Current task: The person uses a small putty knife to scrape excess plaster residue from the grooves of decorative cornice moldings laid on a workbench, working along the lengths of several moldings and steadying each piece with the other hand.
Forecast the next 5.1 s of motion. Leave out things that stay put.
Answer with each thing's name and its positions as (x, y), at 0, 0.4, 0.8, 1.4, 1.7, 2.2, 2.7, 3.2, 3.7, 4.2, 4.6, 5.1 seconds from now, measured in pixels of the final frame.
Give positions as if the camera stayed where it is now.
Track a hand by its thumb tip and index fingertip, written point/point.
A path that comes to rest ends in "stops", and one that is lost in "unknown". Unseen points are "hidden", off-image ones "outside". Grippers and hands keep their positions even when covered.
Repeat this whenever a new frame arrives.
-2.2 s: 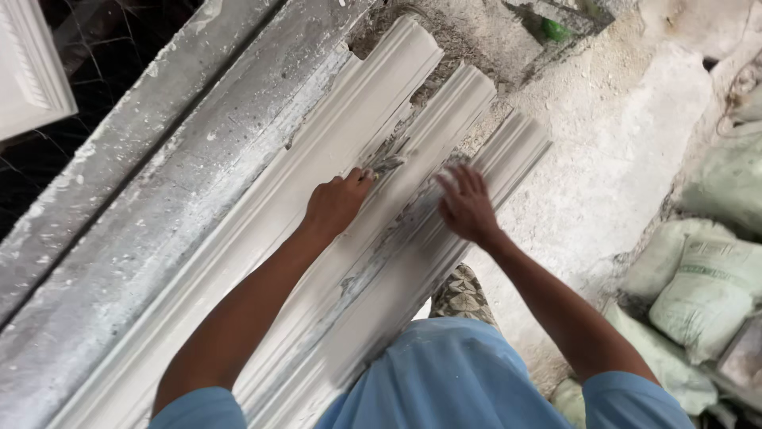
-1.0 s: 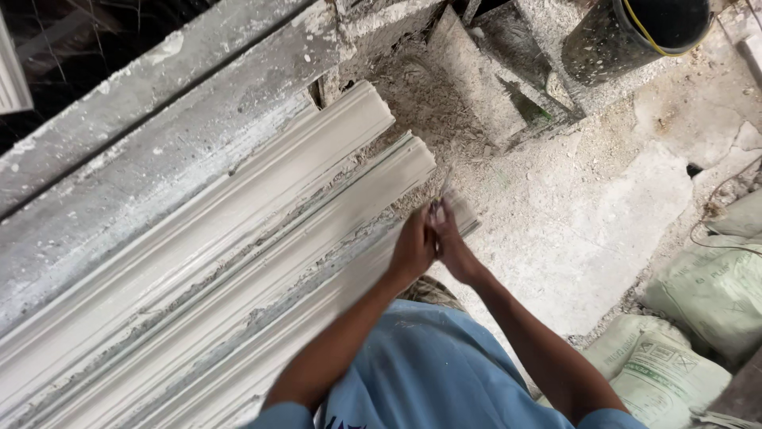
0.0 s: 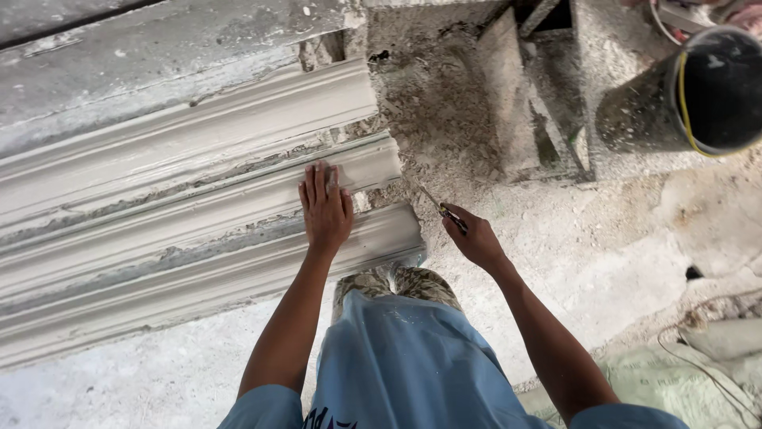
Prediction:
small putty knife with purple and yellow handle: (443, 211) (433, 197) (425, 172) (422, 158) (415, 153) (440, 141) (455, 264) (465, 253) (445, 221) (461, 198) (427, 137) (435, 149)
right hand: (438, 217)/(438, 200) (434, 201)/(432, 186) (432, 182)/(430, 173) (423, 165)/(424, 157) (423, 166)/(426, 157) (441, 155)/(441, 153) (464, 276)/(462, 261) (464, 262)/(461, 246) (458, 236)/(454, 224) (467, 213)/(465, 198) (430, 147)/(430, 140) (429, 150)/(428, 149)

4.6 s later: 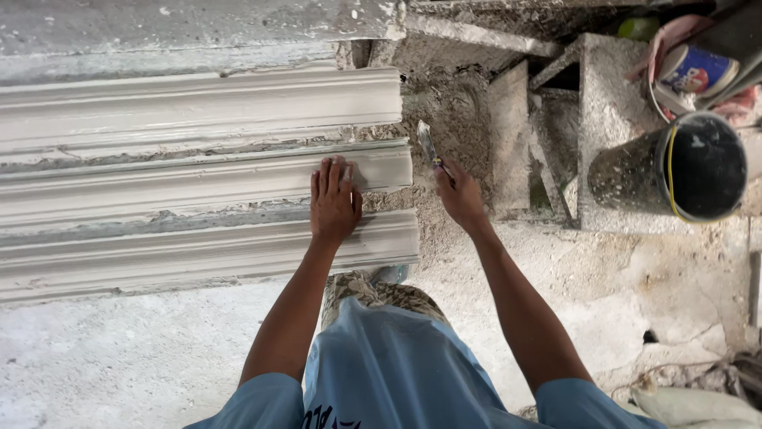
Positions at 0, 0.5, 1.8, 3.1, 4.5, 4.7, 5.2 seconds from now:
small putty knife with purple and yellow handle: (435, 160) (439, 173) outside outside outside outside outside
left hand: (357, 187)/(351, 157) (355, 183)/(347, 153) outside outside outside outside outside
right hand: (437, 169)/(436, 163) (434, 172)/(432, 172) outside outside outside outside outside

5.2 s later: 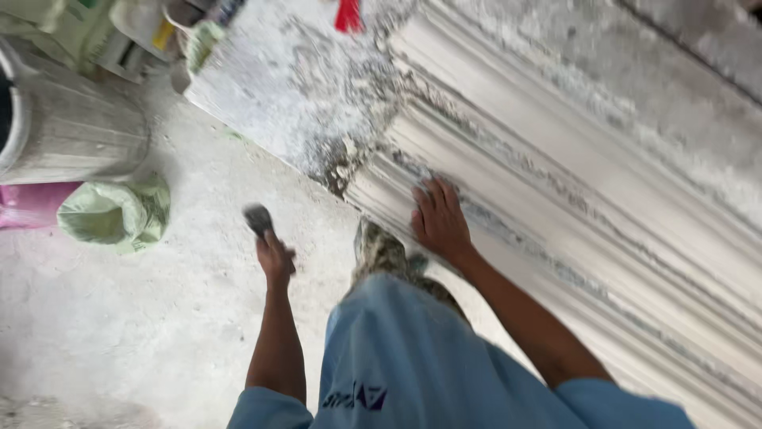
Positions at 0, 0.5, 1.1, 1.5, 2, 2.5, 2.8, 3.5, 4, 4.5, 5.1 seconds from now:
small putty knife with purple and yellow handle: (267, 236) (440, 126) (486, 145) (485, 141) (445, 121) (490, 152) (521, 173) (553, 200) (634, 270) (683, 294) outside
left hand: (266, 221)/(278, 228) (427, 135)/(431, 118) (471, 130)/(481, 136) (472, 136)/(478, 135) (435, 105)/(452, 117) (480, 146)/(483, 146) (513, 169)/(514, 168) (543, 198)/(545, 194) (628, 262)/(623, 258) (674, 296)/(671, 284) (761, 347)/(757, 341)
right hand: (415, 212)/(416, 190) (486, 223)/(499, 209) (551, 277)/(577, 270) (546, 279)/(573, 271) (545, 279)/(572, 273) (544, 280)/(573, 273) (544, 280)/(573, 273) (569, 296)/(597, 292) (574, 298)/(601, 299) (662, 363)/(691, 364) (716, 385)/(741, 391)

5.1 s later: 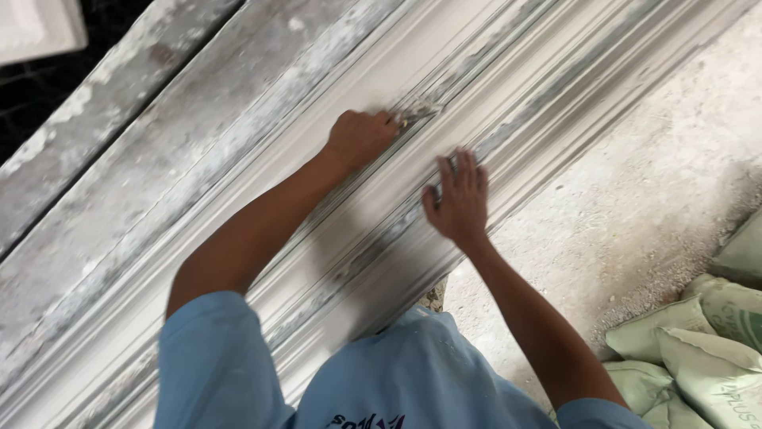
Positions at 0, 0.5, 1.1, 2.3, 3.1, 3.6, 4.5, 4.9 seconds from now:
small putty knife with purple and yellow handle: (401, 119) (461, 68) outside (530, 4) (550, 5) (520, 7) outside outside
left hand: (393, 128)/(392, 122) (443, 86)/(448, 78) outside (512, 22)/outside (536, 22)/outside (512, 22)/(507, 12) outside outside
right hand: (428, 185)/(444, 155) (521, 128)/(528, 101) (666, 10)/outside (603, 0)/outside outside outside outside outside

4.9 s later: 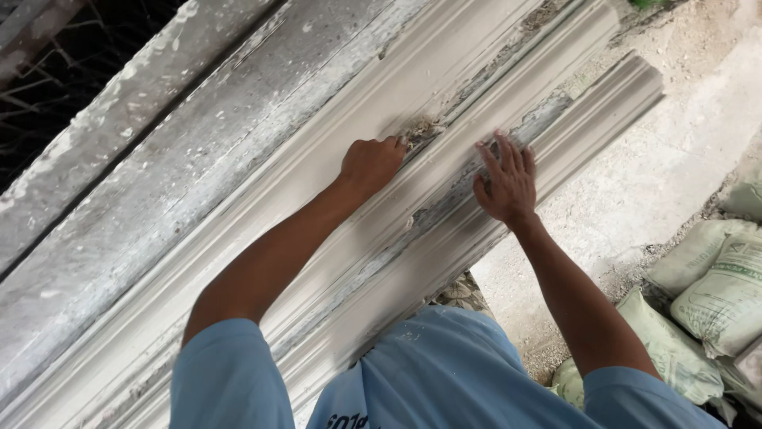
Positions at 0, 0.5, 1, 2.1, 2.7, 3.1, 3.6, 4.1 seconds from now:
small putty knife with purple and yellow handle: (406, 141) (434, 106) (528, 18) (379, 291) outside outside outside outside
left hand: (392, 155)/(394, 151) (426, 121)/(422, 121) (527, 22)/(521, 28) (404, 295)/(393, 291) outside outside outside outside
right hand: (478, 175)/(481, 142) (468, 183)/(473, 150) (524, 134)/(532, 104) (428, 186)/(415, 183) (311, 386)/(299, 396) outside outside outside

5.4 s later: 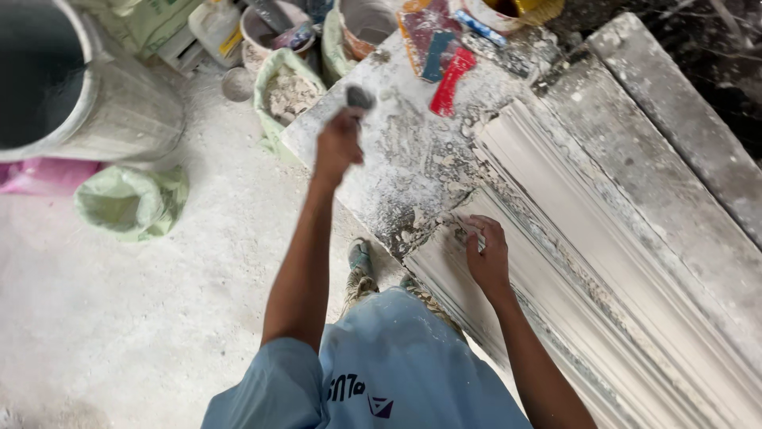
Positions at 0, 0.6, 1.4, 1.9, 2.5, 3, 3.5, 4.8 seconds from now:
small putty knife with purple and yellow handle: (354, 116) (402, 179) (497, 286) (500, 279) (503, 272) (495, 268) (476, 250) (482, 252)
left hand: (354, 117)/(365, 112) (398, 200)/(395, 179) (526, 323)/(482, 294) (528, 317)/(490, 290) (528, 313)/(487, 285) (523, 301)/(482, 275) (512, 286)/(485, 274) (508, 290)/(473, 265)
right hand: (472, 233)/(469, 220) (528, 271)/(528, 258) (490, 279)/(500, 277) (490, 265)/(500, 277) (489, 259)/(498, 268) (486, 253)/(494, 266) (475, 241)/(482, 254) (477, 238)/(482, 248)

